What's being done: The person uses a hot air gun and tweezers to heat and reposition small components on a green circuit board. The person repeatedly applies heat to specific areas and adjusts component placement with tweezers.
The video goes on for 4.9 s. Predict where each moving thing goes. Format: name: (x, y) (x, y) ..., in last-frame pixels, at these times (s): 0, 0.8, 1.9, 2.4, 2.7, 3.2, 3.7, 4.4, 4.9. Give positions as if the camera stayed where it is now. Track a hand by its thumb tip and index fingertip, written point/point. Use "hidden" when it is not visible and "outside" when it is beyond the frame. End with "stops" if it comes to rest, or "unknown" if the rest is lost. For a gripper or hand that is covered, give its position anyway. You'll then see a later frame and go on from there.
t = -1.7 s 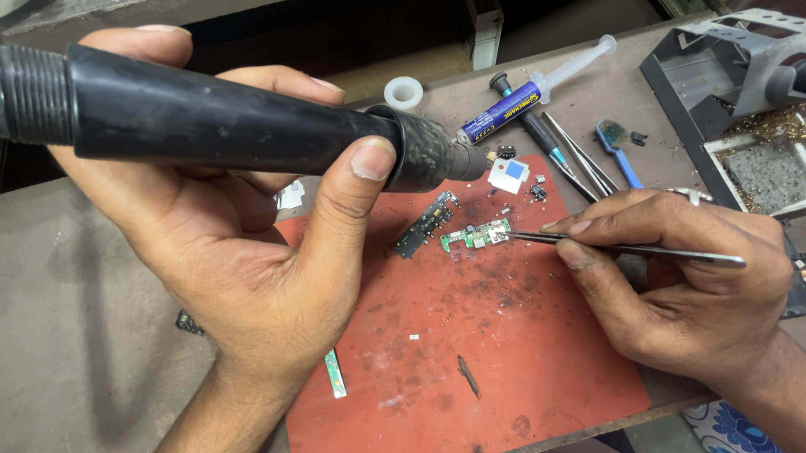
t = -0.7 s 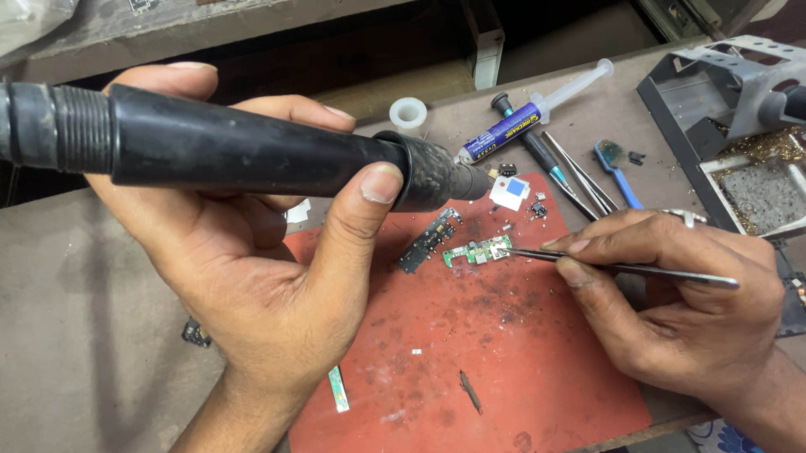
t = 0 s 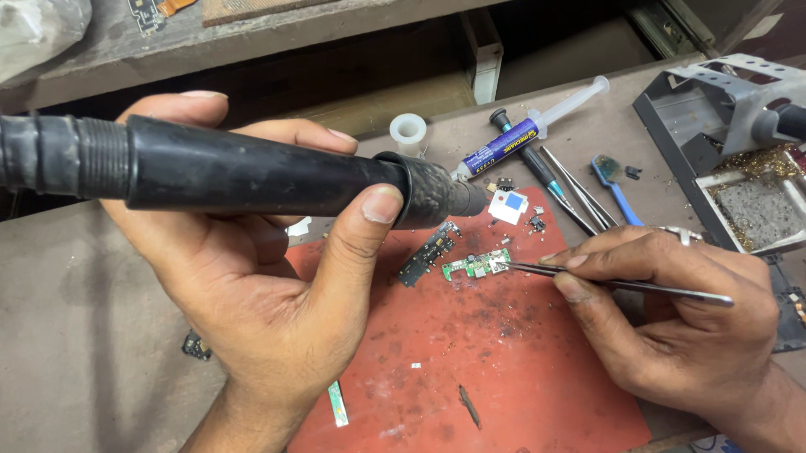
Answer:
left hand: (374, 187)/(200, 121) (377, 196)/(212, 127) (377, 191)/(216, 130) (378, 191)/(215, 134) (377, 191)/(214, 133) (377, 184)/(208, 121) (379, 196)/(213, 124) (382, 191)/(226, 137) (377, 197)/(221, 137)

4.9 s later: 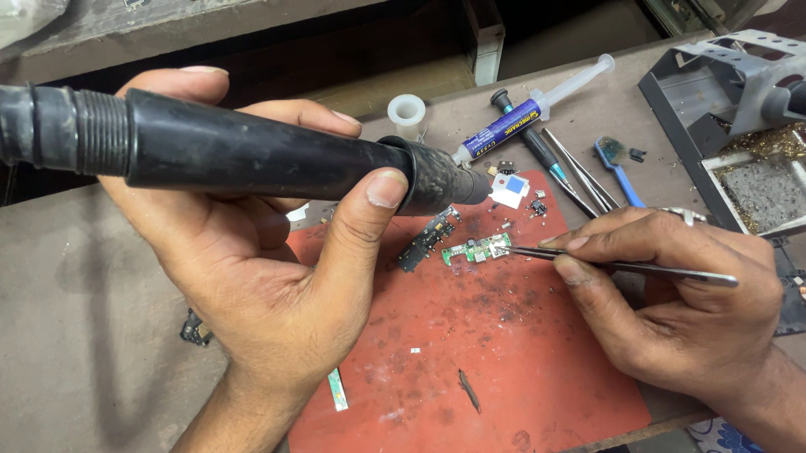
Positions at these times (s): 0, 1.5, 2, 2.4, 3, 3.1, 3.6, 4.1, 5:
metal tweezers: (621, 266) (689, 194) (683, 119) (610, 86) (600, 102) (613, 102) (648, 110) (639, 104) (573, 125)
small silver USB connector: hidden hidden hidden (505, 163) (505, 163) (506, 171) (516, 188) stops
silver shield plate with blue square: (509, 190) (509, 190) (509, 190) (509, 190) (509, 190) (513, 197) (525, 216) stops
left hand: (373, 180)/(205, 115) (371, 167)/(190, 104) (375, 172)/(203, 106) (375, 175)/(204, 110) (378, 167)/(205, 102) (377, 173)/(204, 101) (381, 170)/(203, 108) stops
right hand: (571, 257)/(590, 250) (630, 196)/(706, 140) (638, 134)/(697, 64) (578, 110)/(597, 98) (566, 120)/(577, 103) (582, 124)/(599, 103) (609, 144)/(619, 99) (610, 135)/(611, 109) (557, 157)/(549, 132)

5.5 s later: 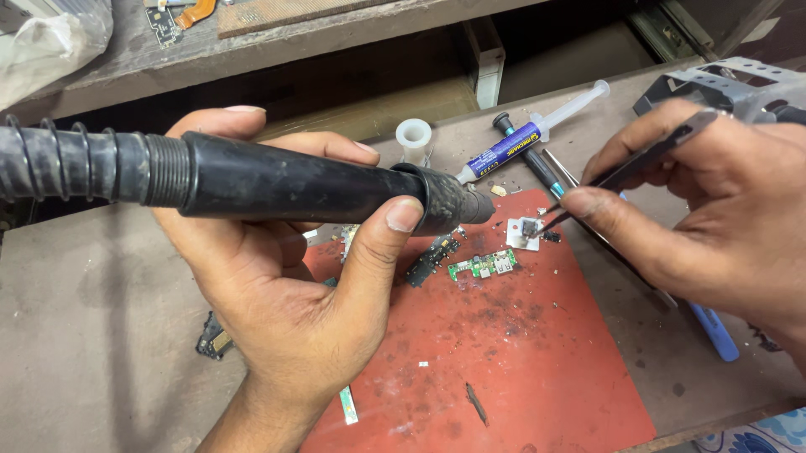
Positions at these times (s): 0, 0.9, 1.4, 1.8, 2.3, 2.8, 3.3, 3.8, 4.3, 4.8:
black hot air gun: (310, 186) (308, 187) (310, 185) (303, 188) (300, 185) (298, 181) (298, 184) (300, 184) (286, 177) (231, 169)
metal tweezers: (623, 172) (615, 182) (654, 131) (654, 164) (622, 180) (616, 184) (613, 192) (643, 185) (649, 194) (622, 217)
small silver USB connector: (529, 228) (519, 228) (516, 230) (516, 230) (519, 235) (518, 235) (517, 236) (523, 228) (525, 225) (487, 235)
left hand: (397, 201)/(245, 137) (395, 196)/(242, 133) (396, 196)/(242, 133) (391, 203)/(232, 122) (389, 198)/(239, 142) (383, 201)/(244, 146) (386, 202)/(244, 147) (386, 204)/(244, 145) (382, 201)/(230, 137) (328, 200)/(139, 91)
right hand: (574, 192)/(598, 170) (570, 202)/(585, 185) (604, 161)/(619, 113) (621, 186)/(630, 158) (596, 203)/(597, 165) (585, 207)/(589, 174) (586, 217)/(584, 186) (604, 210)/(609, 183) (602, 216)/(611, 188) (582, 235)/(589, 217)

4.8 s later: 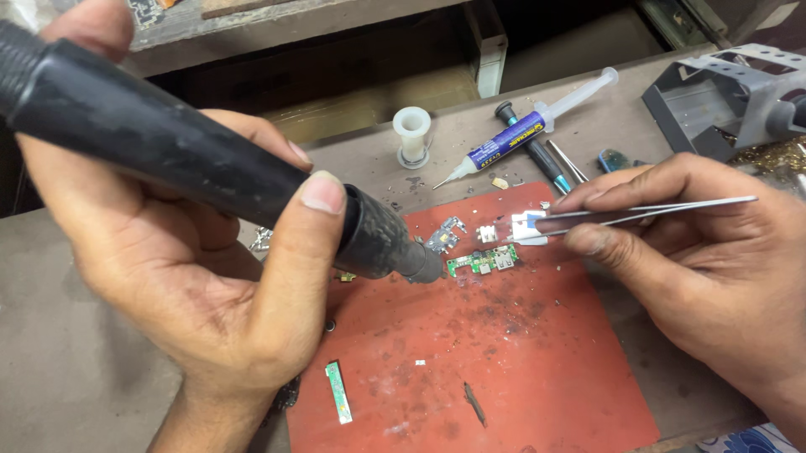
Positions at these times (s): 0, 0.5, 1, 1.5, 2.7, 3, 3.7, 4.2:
black hot air gun: (208, 164) (238, 166) (244, 171) (254, 172) (251, 169) (255, 168) stops
metal tweezers: (630, 214) (593, 258) (586, 271) (585, 274) (598, 215) (579, 238) (583, 244) (572, 248)
small silver USB connector: (486, 233) (462, 268) stops
left hand: (314, 196)/(103, 80) (337, 180)/(115, 39) (346, 181)/(127, 40) (349, 184)/(143, 54) (346, 187)/(134, 61) (355, 185)/(139, 55) (354, 190)/(140, 60) (355, 185)/(145, 53)
right hand: (586, 233)/(594, 213) (552, 273)/(551, 254) (541, 287)/(545, 263) (534, 287)/(542, 261) (556, 245)/(550, 210) (530, 255)/(540, 224) (528, 261)/(541, 229) (521, 268)/(530, 234)

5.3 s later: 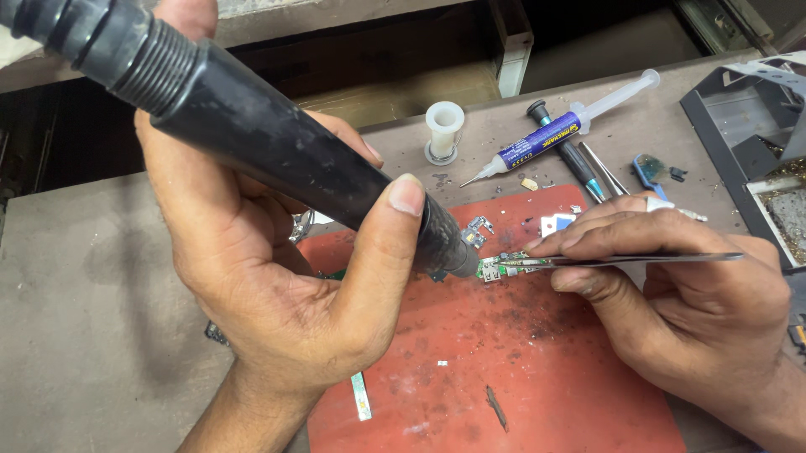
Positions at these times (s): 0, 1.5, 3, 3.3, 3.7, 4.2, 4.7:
black hot air gun: (300, 156) (299, 157) (327, 168) (328, 153) (370, 115) (423, 113) (453, 115)
metal tweezers: (620, 259) (615, 267) (636, 244) (655, 234) (631, 251) (631, 235) (641, 257)
left hand: (395, 177)/(196, 32) (394, 184)/(191, 33) (440, 201)/(314, 120) (446, 194)/(304, 85) (468, 171)/(279, 4) (508, 129)/outside (524, 135)/outside
right hand: (563, 270)/(578, 242) (556, 275)/(574, 242) (574, 259)/(596, 236) (585, 249)/(604, 223) (576, 267)/(593, 238) (581, 254)/(587, 233) (573, 278)/(592, 252)

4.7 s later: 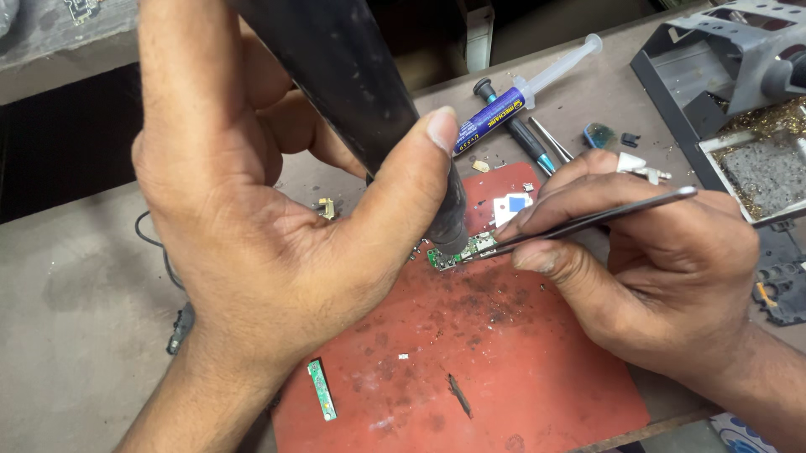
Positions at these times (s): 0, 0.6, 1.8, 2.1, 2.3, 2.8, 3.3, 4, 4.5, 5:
black hot air gun: (359, 94) (361, 81) (367, 81) (363, 81) (363, 80) (360, 80) (360, 79) (359, 80) (356, 79) (351, 76)
metal tweezers: (577, 224) (568, 229) (567, 240) (561, 242) stops
left hand: (428, 108)/outside (440, 105)/outside (449, 99)/outside (437, 106)/outside (441, 102)/outside (436, 107)/outside (441, 105)/outside (442, 102)/outside (437, 109)/outside (434, 95)/outside
right hand: (515, 253)/(531, 225) (512, 261)/(524, 229) (507, 262)/(527, 236) (505, 262)/(522, 236) (503, 260)/(520, 234) (504, 260)/(520, 235) (508, 255)/(523, 235) (506, 260)/(521, 239) stops

